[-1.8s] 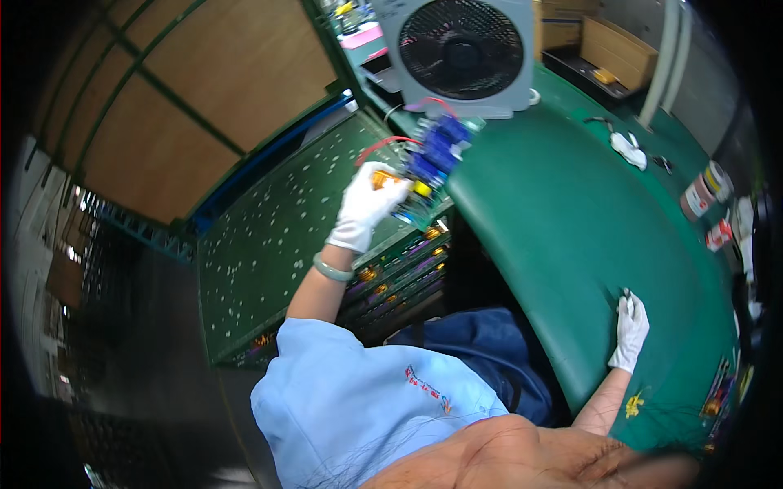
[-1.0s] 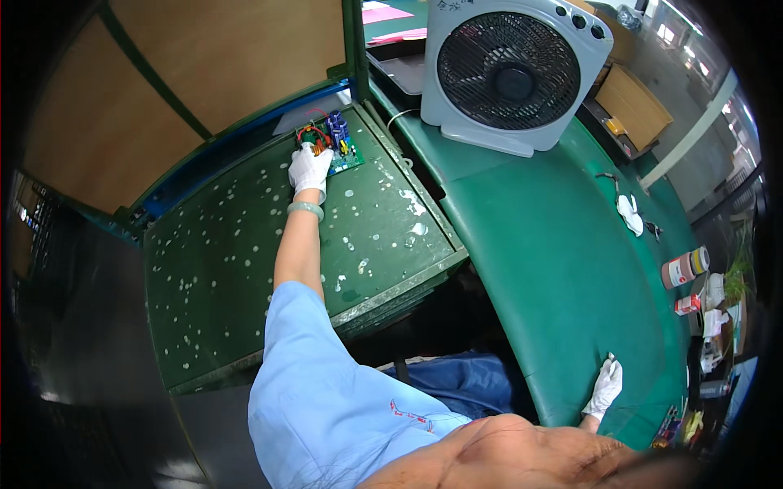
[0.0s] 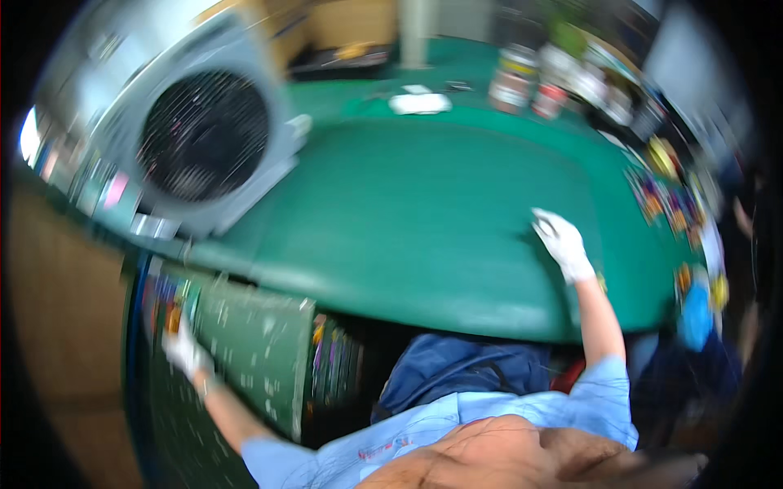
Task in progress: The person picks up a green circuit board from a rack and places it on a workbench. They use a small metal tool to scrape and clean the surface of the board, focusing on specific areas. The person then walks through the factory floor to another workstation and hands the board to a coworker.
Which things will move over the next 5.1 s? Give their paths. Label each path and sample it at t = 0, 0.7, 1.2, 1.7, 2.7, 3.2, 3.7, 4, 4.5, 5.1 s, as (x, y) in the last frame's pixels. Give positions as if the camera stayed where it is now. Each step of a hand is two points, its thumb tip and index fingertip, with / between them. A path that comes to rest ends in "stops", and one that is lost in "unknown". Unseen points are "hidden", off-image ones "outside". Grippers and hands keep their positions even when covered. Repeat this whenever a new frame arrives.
green circuit board with copper coil and blue capacitors: (646, 196) (638, 189) (636, 187) (549, 193) (518, 212) (516, 216) (515, 217) (519, 217) (520, 218) (509, 221)
small metal scraper blade with white taped grip: (544, 224) hidden hidden (523, 227) (531, 206) stops
left hand: (184, 315)/(174, 312) (459, 201)/(454, 195) (482, 211)/(480, 210) (497, 210)/(504, 202) (459, 249)/(474, 242) (458, 253)/(472, 246) stops
right hand: (537, 226)/(537, 213) (640, 213)/(650, 203) (633, 203)/(644, 201) (527, 224)/(530, 212) (519, 212)/(525, 193) stops

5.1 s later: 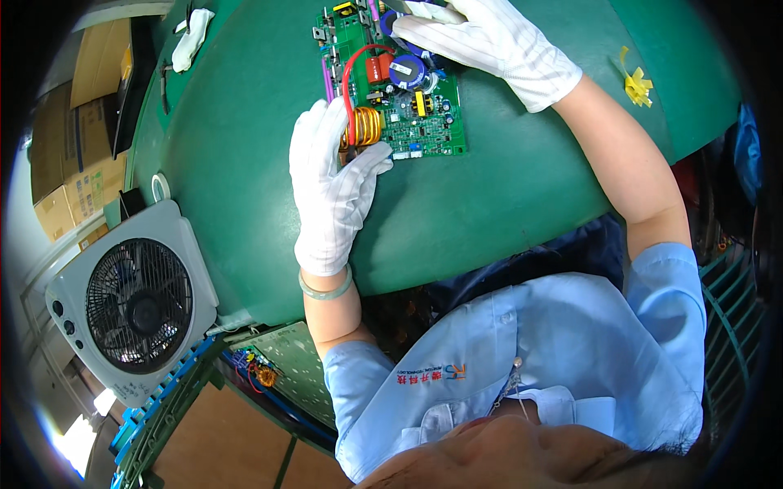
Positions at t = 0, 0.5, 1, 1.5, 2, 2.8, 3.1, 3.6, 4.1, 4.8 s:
green circuit board with copper coil and blue capacitors: (391, 79) (391, 79) (393, 77) (392, 79) (387, 85) (384, 22) (383, 26) (379, 31) (388, 45) (394, 43)
small metal scraper blade with white taped grip: (418, 10) (419, 10) (427, 11) (426, 10) outside outside outside (502, 15) (515, 124) (504, 138)
left hand: (382, 160)/(382, 141) (382, 158)/(385, 150) (383, 155)/(383, 142) (383, 159)/(389, 145) (374, 144)/(343, 94) (307, 30)/(303, 9) (307, 38)/(305, 15) (326, 30)/(317, 11) (398, 43)/(353, 11) (388, 49)/(347, 22)

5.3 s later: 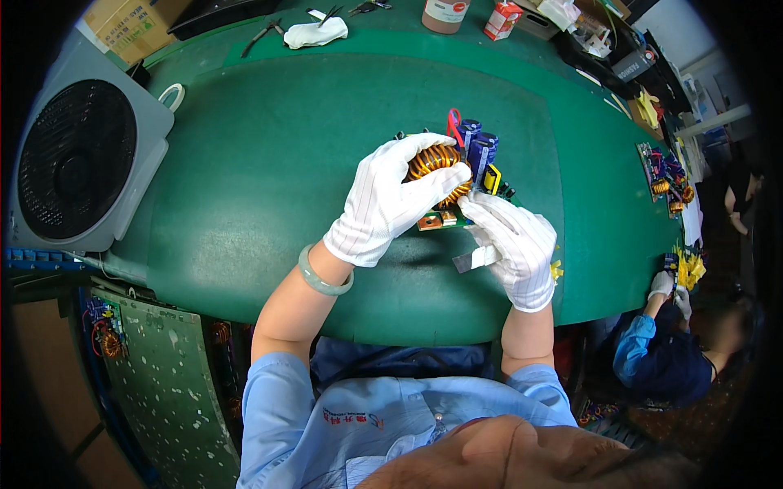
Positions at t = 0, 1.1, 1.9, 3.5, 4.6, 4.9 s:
green circuit board with copper coil and blue capacitors: (456, 178) (456, 176) (448, 178) (444, 178) stops
small metal scraper blade with white taped grip: (476, 258) (547, 197) (519, 253) (508, 261) (504, 258) (518, 240)
left hand: (457, 177)/(445, 146) (444, 160)/(433, 140) (453, 236)/(453, 190) (455, 229)/(458, 204) (455, 226)/(457, 201) (454, 223)/(457, 197)
right hand: (470, 230)/(469, 203) (520, 178)/(522, 162) (494, 236)/(495, 222) (491, 253)/(494, 244) (487, 247)/(489, 241) (493, 240)/(490, 226)

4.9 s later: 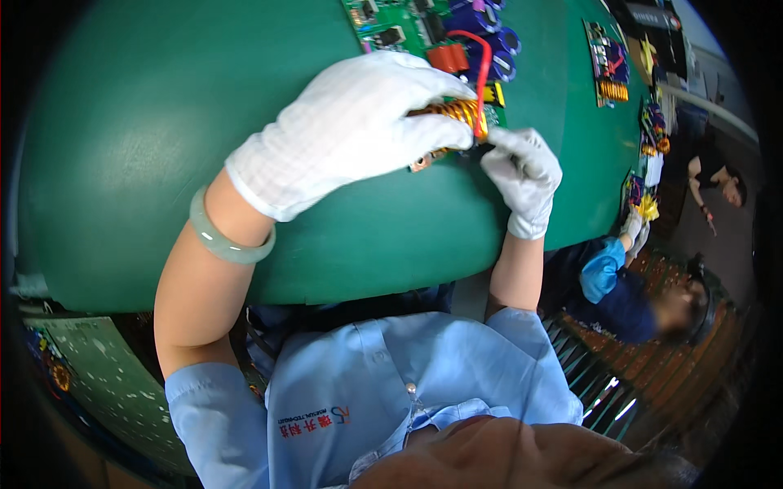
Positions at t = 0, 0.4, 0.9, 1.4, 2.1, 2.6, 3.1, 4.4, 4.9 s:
green circuit board with copper coil and blue capacitors: (434, 67) (450, 71) (380, 25) (397, 23) (425, 99) (492, 98) (480, 83) (469, 93) (479, 98)
small metal scraper blade with white taped grip: (518, 158) (544, 133) (531, 132) (540, 129) (525, 95) (552, 92) (545, 87) (527, 87) (527, 86)
left hand: (453, 132)/(456, 91) (425, 144)/(471, 86) outside outside (381, 23)/outside (469, 101)/(485, 27) (418, 113)/(494, 87) (397, 111)/(478, 119) (443, 178)/(495, 107)
right hand: (484, 152)/(486, 134) (524, 109)/(525, 104) (510, 112)/(517, 97) (519, 105)/(530, 82) (507, 110)/(485, 36) (523, 95)/(510, 49) (527, 89)/(495, 44) (513, 95)/(497, 50) (515, 94)/(499, 49)

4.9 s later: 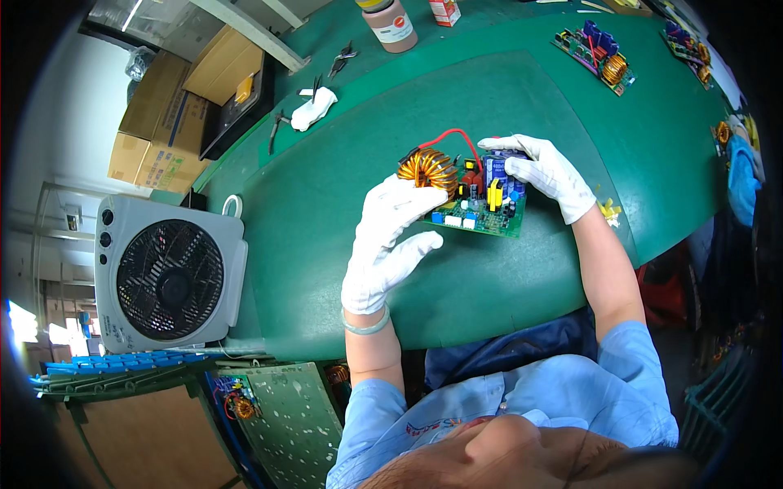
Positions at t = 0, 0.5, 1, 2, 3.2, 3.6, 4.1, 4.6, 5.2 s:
small metal scraper blade with white taped grip: (511, 154) (505, 157) (506, 159) (493, 188) (494, 186) (494, 186) (494, 186) (495, 187) (503, 185)
left hand: (445, 237)/(440, 199) (442, 230)/(440, 213) (433, 242)/(429, 231) (423, 234)/(438, 227) (436, 253)/(444, 234) (434, 254)/(445, 237) (435, 253)/(444, 239) (427, 255)/(441, 226) (417, 230)/(398, 187)
right hand: (502, 167)/(486, 146) (498, 174)/(484, 149) (493, 183)/(482, 155) (488, 206)/(475, 156) (492, 199)/(472, 167) (487, 213)/(474, 164) (493, 211)/(471, 168) (494, 201)/(476, 183) (491, 215)/(474, 157)

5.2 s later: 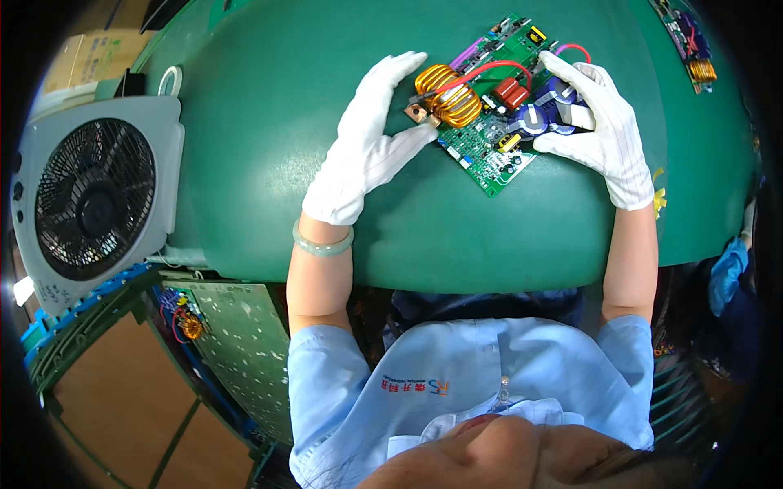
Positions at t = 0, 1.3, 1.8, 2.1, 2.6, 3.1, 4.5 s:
green circuit board with copper coil and blue capacitors: (497, 105) (493, 134) (503, 125) (519, 127) (512, 128) (502, 133) (528, 230)
small metal scraper blade with white taped grip: (573, 114) (639, 100) (604, 125) (614, 114) (629, 97) (644, 80) (511, 124)
left hand: (429, 127)/(416, 60) (419, 104)/(412, 65) (461, 207)/(485, 166) (476, 212)/(494, 188) (472, 186)/(486, 170) (468, 172)/(490, 171) (502, 203)/(492, 145)
right hand: (539, 141)/(546, 60) (595, 110)/(588, 67) (585, 137)/(574, 125) (594, 160)/(579, 143) (626, 171)/(602, 168) (611, 67)/(588, 51) (517, 156)/(524, 143)

